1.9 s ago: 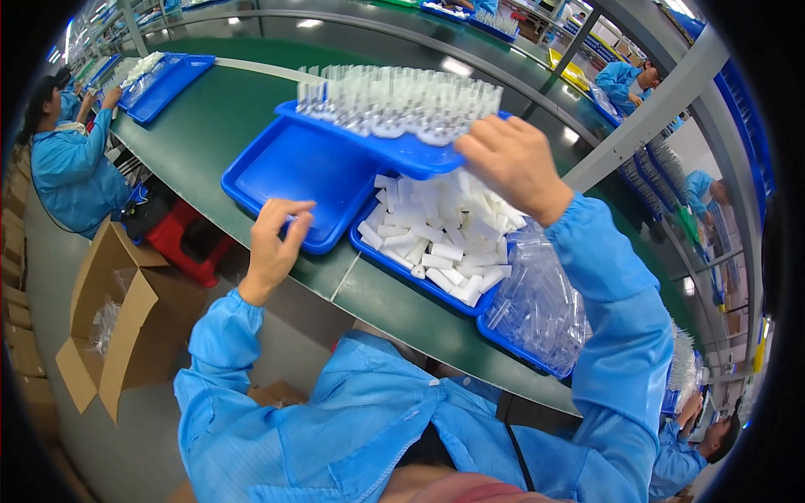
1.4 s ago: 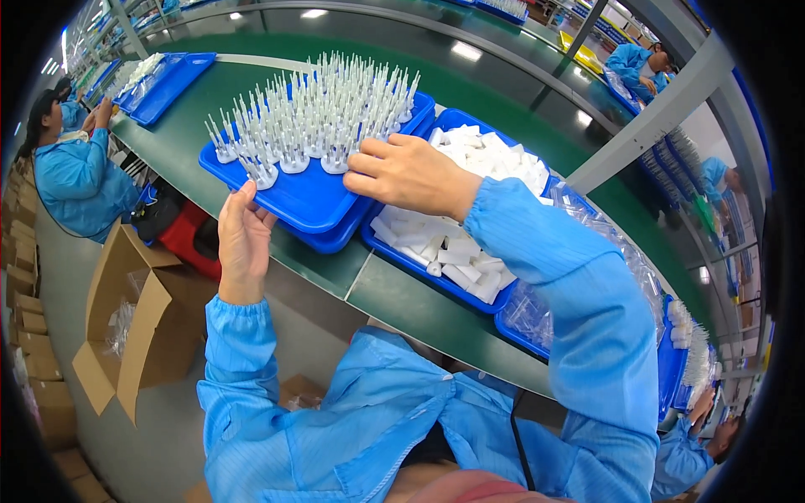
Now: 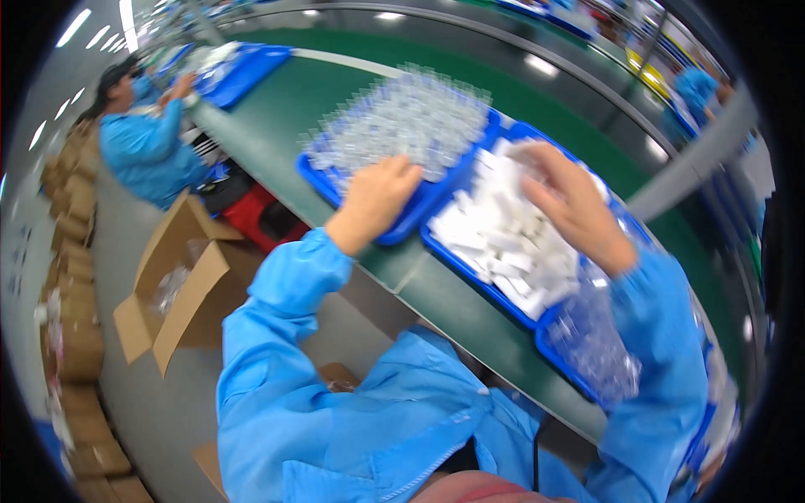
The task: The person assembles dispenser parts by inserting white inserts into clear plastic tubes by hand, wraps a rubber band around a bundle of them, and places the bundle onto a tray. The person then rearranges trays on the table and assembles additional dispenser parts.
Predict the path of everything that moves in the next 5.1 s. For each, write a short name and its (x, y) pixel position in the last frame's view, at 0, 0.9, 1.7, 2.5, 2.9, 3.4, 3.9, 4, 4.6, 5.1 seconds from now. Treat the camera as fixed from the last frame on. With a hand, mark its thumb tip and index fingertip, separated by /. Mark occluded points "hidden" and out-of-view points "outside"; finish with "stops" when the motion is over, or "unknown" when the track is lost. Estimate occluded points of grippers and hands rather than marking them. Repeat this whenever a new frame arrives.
white pronged dispenser assembly: hidden (546, 356) (531, 378) (525, 350) (519, 311) (520, 313) (525, 348) (524, 347) (521, 344) (490, 299)
white insert: hidden (578, 366) (581, 357) (529, 362) (526, 312) (528, 313) (534, 354) (533, 353) hidden hidden
white insert: hidden hidden hidden hidden hidden (571, 277) (577, 318) (575, 322) (528, 347) (495, 296)
left hand: (408, 183)/(408, 178) (525, 374)/(544, 368) (506, 394)/(530, 395) (503, 364)/(516, 362) (498, 326)/(514, 329) (503, 328)/(518, 325) (499, 367)/(521, 366) (497, 362)/(518, 365) (495, 353)/(503, 349) (478, 319)/(487, 313)
right hand: (525, 184)/(519, 159) (569, 370)/(578, 335) (589, 360)/(591, 330) (546, 369)/(547, 350) (560, 242)/(564, 228) (570, 287)/(577, 256) (586, 318)/(593, 297) (581, 325)/(587, 304) (547, 349)/(556, 337) (545, 276)/(547, 252)

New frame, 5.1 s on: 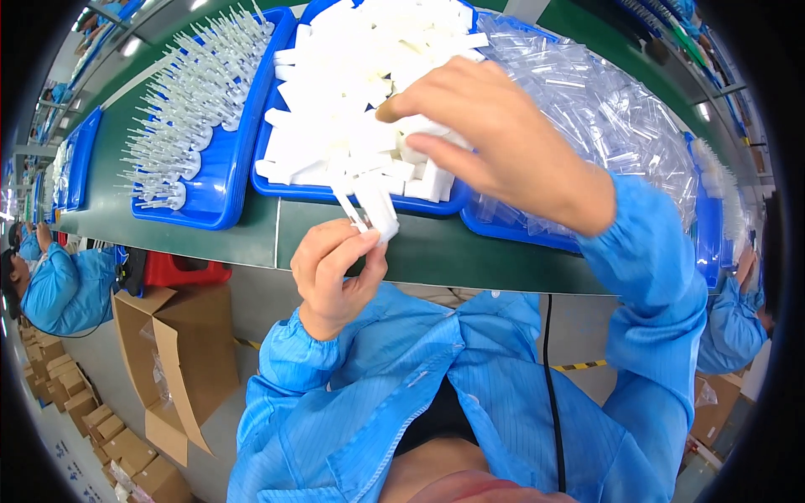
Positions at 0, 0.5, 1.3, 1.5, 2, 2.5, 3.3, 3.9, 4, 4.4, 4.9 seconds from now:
white pronged dispenser assembly: (372, 211) (387, 193) (421, 201) (469, 237) (465, 228) (461, 218) (384, 193) (394, 196) (403, 195) (404, 198) (435, 201)
white insert: (377, 204) (412, 214) (470, 233) (484, 238) hidden hidden hidden hidden hidden hidden hidden
white insert: (428, 130) (435, 177) (496, 121) (515, 138) (510, 173) (476, 207) hidden hidden hidden hidden hidden
white insert: hidden hidden hidden hidden hidden hidden hidden (407, 190) (413, 187) (411, 199) (445, 200)
left hand: (380, 240)/(372, 234) (384, 223)/(392, 213) (403, 249)/(432, 233) (440, 285)/(476, 269) unknown
right hand: (417, 144)/(395, 112) (413, 179)/(393, 163) (506, 128)/(485, 90) (526, 131)/(514, 106) (528, 164)/(519, 134) (507, 195)/(494, 174) (413, 107)/(404, 88) (439, 177)/(417, 157) (431, 184)/(409, 164) (435, 210)/(407, 179) (458, 199)/(439, 165)

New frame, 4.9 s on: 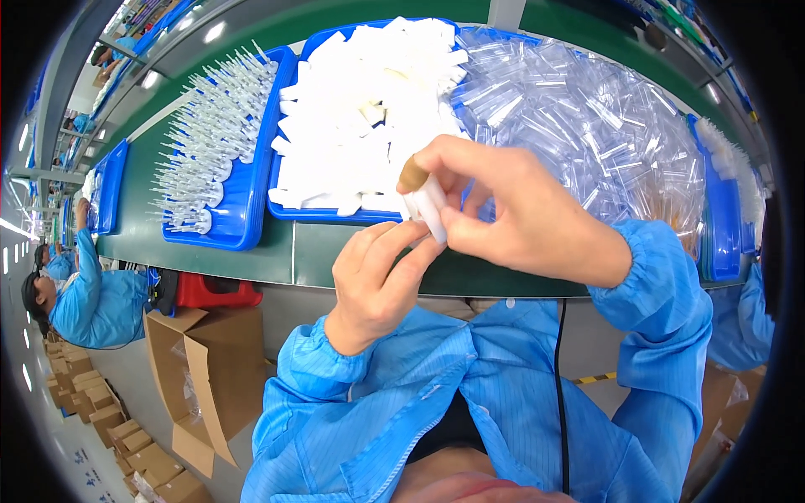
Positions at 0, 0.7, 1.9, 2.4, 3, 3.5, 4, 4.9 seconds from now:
white pronged dispenser assembly: (425, 214) (421, 217) (399, 221) (409, 223) (392, 213) (416, 229) (433, 216) (437, 216)
white insert: (429, 211) (420, 209) (388, 217) hidden hidden hidden hidden hidden
white insert: hidden hidden (412, 160) (410, 128) (395, 216) (417, 234) (469, 110) (436, 208)
left hand: (419, 255)/(434, 233) (412, 266)/(434, 250) (397, 262)/(406, 241) (404, 276)/(420, 247) (415, 247)/(414, 229) (428, 256)/(432, 235) (426, 276)/(449, 244) (423, 264)/(451, 250)
right hand: (441, 209)/(420, 180) (447, 178)/(435, 163) (436, 153)/(419, 144) (426, 139)/(405, 112) (418, 236)/(383, 203) (451, 246)/(414, 222) (477, 122)/(465, 96) (458, 209)/(446, 182)

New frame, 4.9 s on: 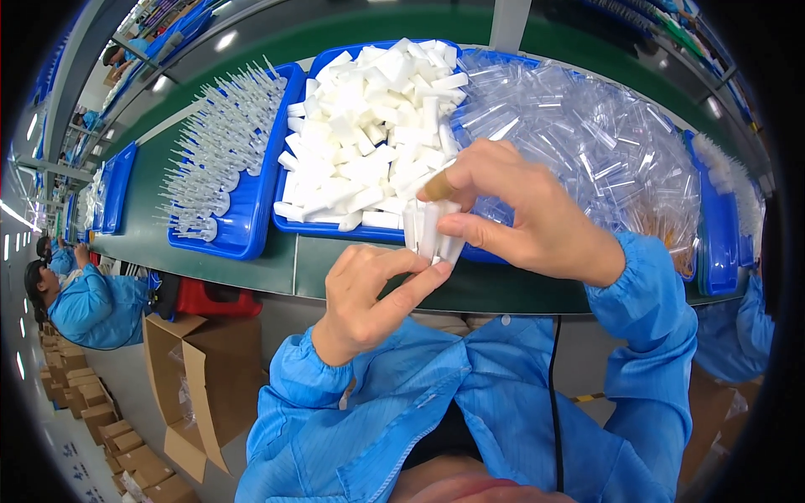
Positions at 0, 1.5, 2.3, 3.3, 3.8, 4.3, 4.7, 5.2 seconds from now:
white pronged dispenser assembly: (431, 234) (555, 242) (558, 193) (528, 189) (524, 194) (532, 197) (537, 187) (535, 181)
clear plastic tube: hidden hidden hidden (605, 155) (581, 178) (586, 187) (589, 200) (585, 197)
left hand: (418, 280)/(444, 266) (520, 284)/(546, 250) (546, 220)/(558, 189) (527, 211)/(524, 182) (527, 212)/(521, 187) (538, 221)/(533, 192) (540, 207)/(539, 186) (542, 208)/(542, 185)
right hand: (451, 228)/(440, 202) (581, 261)/(586, 244) (651, 211)/(657, 194) (604, 155)/(602, 129) (581, 181)/(583, 158) (576, 194)/(585, 170) (575, 202)/(586, 181) (573, 204)/(584, 182)

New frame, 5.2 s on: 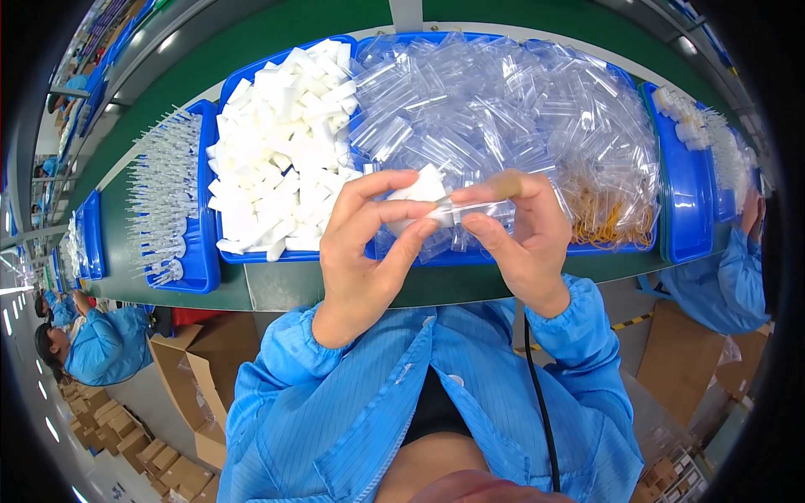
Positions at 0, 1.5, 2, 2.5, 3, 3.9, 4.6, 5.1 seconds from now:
white pronged dispenser assembly: (419, 201) (420, 225) (401, 205) (414, 214) (410, 199) (425, 227) (393, 214) (376, 206)
left hand: (430, 226)/(425, 205) (401, 261)/(391, 232) (371, 232)/(365, 190) (378, 231)/(384, 201) (395, 237)/(369, 198) (424, 264)/(410, 215) (397, 250)/(387, 217) (390, 234)/(370, 202)
right hand: (461, 221)/(475, 193) (442, 237)/(454, 197) (474, 191)/(469, 138) (455, 231)/(453, 198) (454, 229)/(454, 203) (445, 256)/(443, 212) (490, 147)/(491, 118) (456, 178)/(456, 155)

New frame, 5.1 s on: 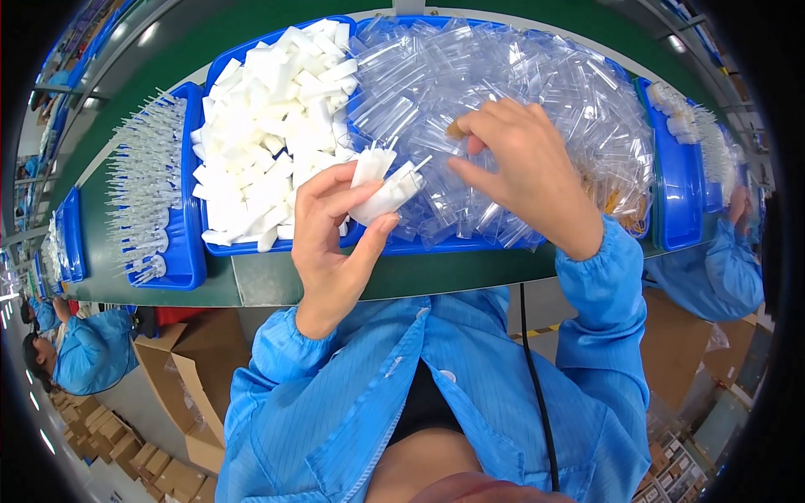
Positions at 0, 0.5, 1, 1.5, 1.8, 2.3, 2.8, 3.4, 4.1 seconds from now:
white pronged dispenser assembly: (381, 189) (359, 175) (416, 191) (409, 180) (407, 187) (420, 203) (389, 165) (415, 195) (416, 195)
clear plastic tube: hidden hidden (459, 190) (472, 196) (443, 223) (471, 223) (480, 197) (492, 157) (468, 170)
left hand: (394, 219)/(376, 184) (375, 200)/(352, 167) (425, 220)/(413, 181) (416, 212)/(398, 167) (420, 215)/(404, 175) (423, 230)/(420, 194) (385, 198)/(371, 159) (425, 228)/(411, 190) (418, 218)/(414, 189)
right hand: (462, 161)/(463, 137) (453, 154)/(444, 129) (446, 164)/(470, 150) (458, 186)/(498, 166) (450, 203)/(478, 177) (453, 188)/(459, 176) (379, 243)/(404, 210) (507, 163)/(516, 102) (474, 180)/(488, 137)

